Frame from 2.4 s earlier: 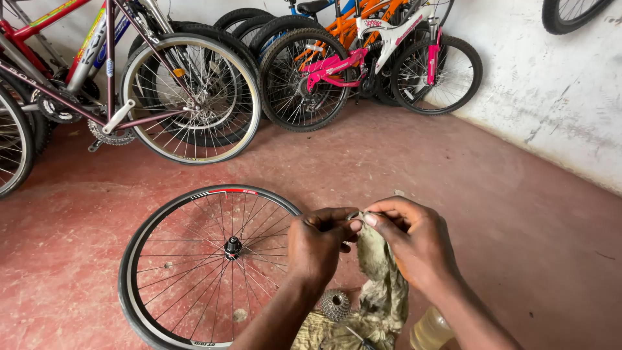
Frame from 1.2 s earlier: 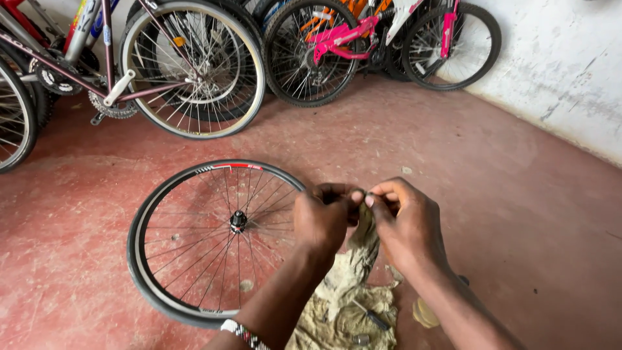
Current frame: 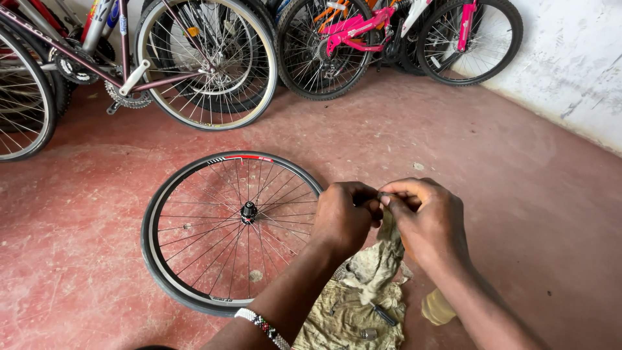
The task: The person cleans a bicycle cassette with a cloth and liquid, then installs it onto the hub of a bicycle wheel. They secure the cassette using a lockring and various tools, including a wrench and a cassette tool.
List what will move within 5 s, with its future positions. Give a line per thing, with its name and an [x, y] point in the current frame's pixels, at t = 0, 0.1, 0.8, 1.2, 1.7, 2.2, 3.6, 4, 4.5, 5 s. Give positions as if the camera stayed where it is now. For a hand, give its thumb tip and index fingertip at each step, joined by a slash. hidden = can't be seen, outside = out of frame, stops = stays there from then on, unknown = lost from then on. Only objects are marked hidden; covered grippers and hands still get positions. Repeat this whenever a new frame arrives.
small greasy wiping rag: [377, 261] [379, 256] [382, 261] [381, 263] [394, 215] [354, 247] [352, 309] [362, 269] [367, 330] [362, 251]
cassette lockring: [380, 196] [382, 189] [386, 194] [384, 210] [409, 195] [416, 209] hidden hidden hidden hidden
silver cassette socket tool: [368, 333] [368, 333] [368, 333] [368, 333] [368, 333] [368, 333] hidden [387, 251] [385, 232] [380, 201]
left hand: [378, 205]/[381, 198] [382, 207]/[380, 186] [383, 197]/[384, 194] [387, 190]/[378, 202] [398, 220]/[396, 227] [365, 185]/[356, 195] [344, 303]/[344, 309] [352, 246]/[354, 246] [395, 225]/[394, 222] [345, 191]/[357, 197]
right hand: [388, 203]/[385, 189] [393, 198]/[391, 186] [392, 204]/[390, 192] [396, 200]/[393, 197] [409, 193]/[416, 177] [429, 208]/[423, 196] [376, 329]/[379, 318] [390, 243]/[377, 256] [410, 216]/[381, 231] [373, 204]/[361, 223]

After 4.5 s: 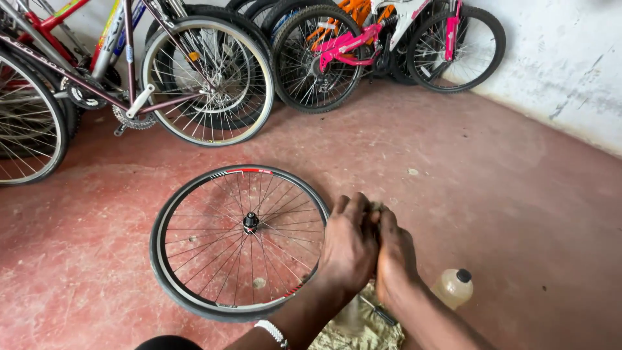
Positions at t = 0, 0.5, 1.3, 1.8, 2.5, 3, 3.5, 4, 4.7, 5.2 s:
small greasy wiping rag: [352, 311] [349, 245] [363, 212] [356, 222] [339, 202] [344, 231] [332, 224] [365, 244] [372, 301] [372, 301]
silver cassette socket tool: [363, 224] [350, 195] hidden hidden hidden hidden [336, 193] hidden hidden hidden
left hand: [372, 218]/[372, 215] [333, 192]/[344, 197] [361, 194]/[358, 212] [357, 198]/[375, 190] [320, 190]/[328, 213] [325, 194]/[334, 209] [319, 194]/[337, 199] [360, 213]/[366, 223] [351, 217]/[341, 223] [320, 280]/[318, 278]
right hand: [388, 211]/[363, 225] [354, 202]/[346, 219] [371, 198]/[352, 210] [385, 189]/[370, 220] [339, 202]/[316, 219] [338, 209]/[344, 213] [354, 199]/[348, 197] [380, 220]/[375, 212] [396, 235]/[401, 256] [386, 291]/[398, 298]

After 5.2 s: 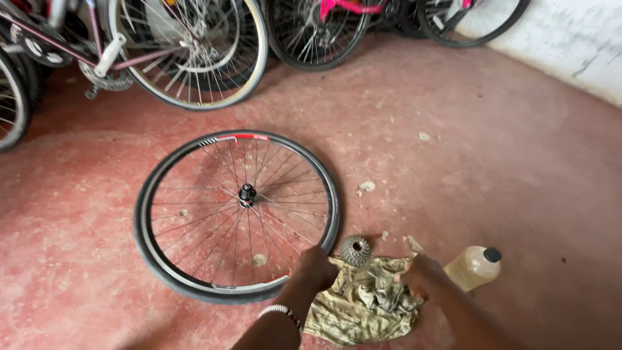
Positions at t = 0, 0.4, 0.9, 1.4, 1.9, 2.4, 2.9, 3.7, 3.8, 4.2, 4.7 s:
large stained yellowish cloth: [358, 306] [349, 265] [362, 252] [378, 257] [380, 238] [376, 256] [375, 253] [363, 283] [363, 283] [419, 260] outside
black-handled screwdriver: hidden hidden hidden hidden hidden hidden [359, 274] [388, 273] stops
left hand: [324, 269]/[322, 267] [349, 317]/[332, 300] [363, 282]/[364, 280] [359, 295]/[358, 291] [360, 287]/[367, 279] [348, 296]/[352, 293] [353, 288]/[369, 292] [339, 309]/[341, 317] [341, 310]/[342, 316] [349, 269]/[380, 274] unknown
right hand: [399, 280]/[413, 287] [384, 298]/[395, 276] [376, 283]/[369, 283] [396, 277]/[385, 290] [374, 293]/[358, 284] [372, 295]/[363, 286] [362, 283]/[362, 280] [400, 273]/[399, 277] [401, 277]/[404, 278] [374, 275]/[378, 261] outside

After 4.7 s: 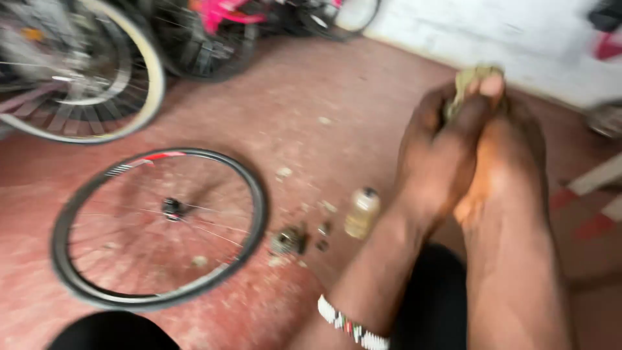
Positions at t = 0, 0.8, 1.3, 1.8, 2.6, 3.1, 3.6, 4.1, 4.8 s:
large stained yellowish cloth: [473, 89] outside outside outside hidden hidden hidden hidden hidden
adjustable wrench: hidden [590, 326] [577, 337] outside [602, 258] [281, 158] [304, 172] [274, 189] [274, 189]
black bicycle wheel with red decals: [172, 210] [172, 210] [172, 210] [172, 210] [172, 210] [172, 210] [193, 182] [180, 194] [181, 196]
bicycle cassette: [285, 241] [285, 241] [285, 241] [285, 241] [285, 241] [285, 241] [283, 236] [282, 231] [292, 223]
left hand: [501, 85]/[473, 79] [570, 321]/outside [584, 302]/[592, 314] [546, 340]/outside [392, 59]/[389, 76] [156, 142]/[154, 146] [198, 193]/[176, 188] [181, 216]/[162, 197] [182, 217]/[167, 204]
right hand: [453, 164]/[451, 170] outside outside [598, 337]/[584, 339] [594, 187]/[535, 212] [248, 121]/[263, 154] [307, 172]/[318, 185] [273, 225]/[280, 221] [283, 224]/[292, 219]

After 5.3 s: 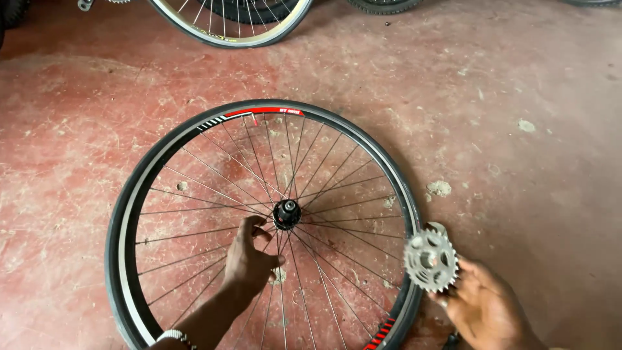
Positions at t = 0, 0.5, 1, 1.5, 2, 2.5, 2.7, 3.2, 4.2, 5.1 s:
black bicycle wheel with red decals: [286, 215] [292, 226] [285, 229] stops
bicycle cassette: [431, 260] [374, 210] [316, 275] [293, 295] [281, 312] [275, 318] [276, 323] [273, 325] stops
small loose sprocket: hidden hidden hidden [315, 262] [296, 256] [284, 273] [278, 277] [277, 288] [279, 294] [279, 278]
left hand: [281, 264]/[264, 221] [270, 274]/[270, 235] [285, 239]/[311, 266] [278, 267]/[287, 268] [278, 265]/[287, 270] [270, 270]/[282, 274] [270, 276]/[277, 278] [270, 282]/[275, 286] [269, 281]/[276, 293] [267, 275]/[278, 277]
right hand: [468, 268]/[443, 254] [407, 202]/[381, 191] [334, 255]/[315, 267] [316, 254]/[312, 274] [294, 269]/[302, 256] [297, 230]/[299, 223] [293, 224]/[295, 222] [291, 222]/[280, 216] [291, 221]/[286, 220] [294, 216]/[303, 221]

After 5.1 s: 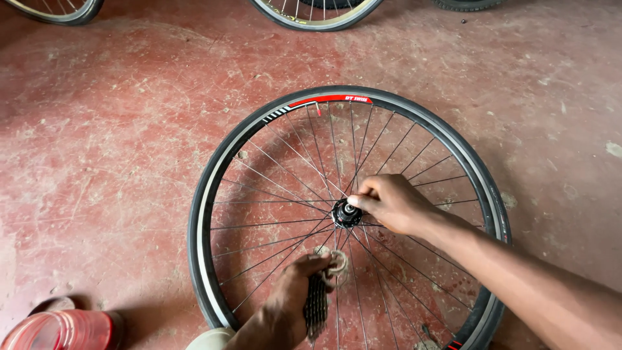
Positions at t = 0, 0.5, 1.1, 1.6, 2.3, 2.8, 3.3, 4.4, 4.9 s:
bicycle cassette: [316, 306] [322, 268] [324, 235] [353, 202] [352, 209] [344, 211] [354, 209] [350, 217] [342, 211]
small loose sprocket: [335, 262] [347, 217] [387, 263] [399, 244] stops
left hand: [324, 257]/[334, 261] [323, 214]/[337, 209] [317, 203]/[334, 169] [347, 218]/[347, 195] [340, 231]/[335, 204] [332, 232]/[318, 204] [343, 232]/[348, 200] [344, 214]/[331, 203] [342, 235]/[340, 178]
right hand: [356, 203]/[364, 210] [350, 225]/[342, 220] [364, 227]/[360, 248] [389, 210]/[377, 208] [382, 218]/[369, 215] [376, 217]/[365, 213] [377, 220]/[364, 216] [383, 222]/[367, 227] [381, 218]/[369, 200]

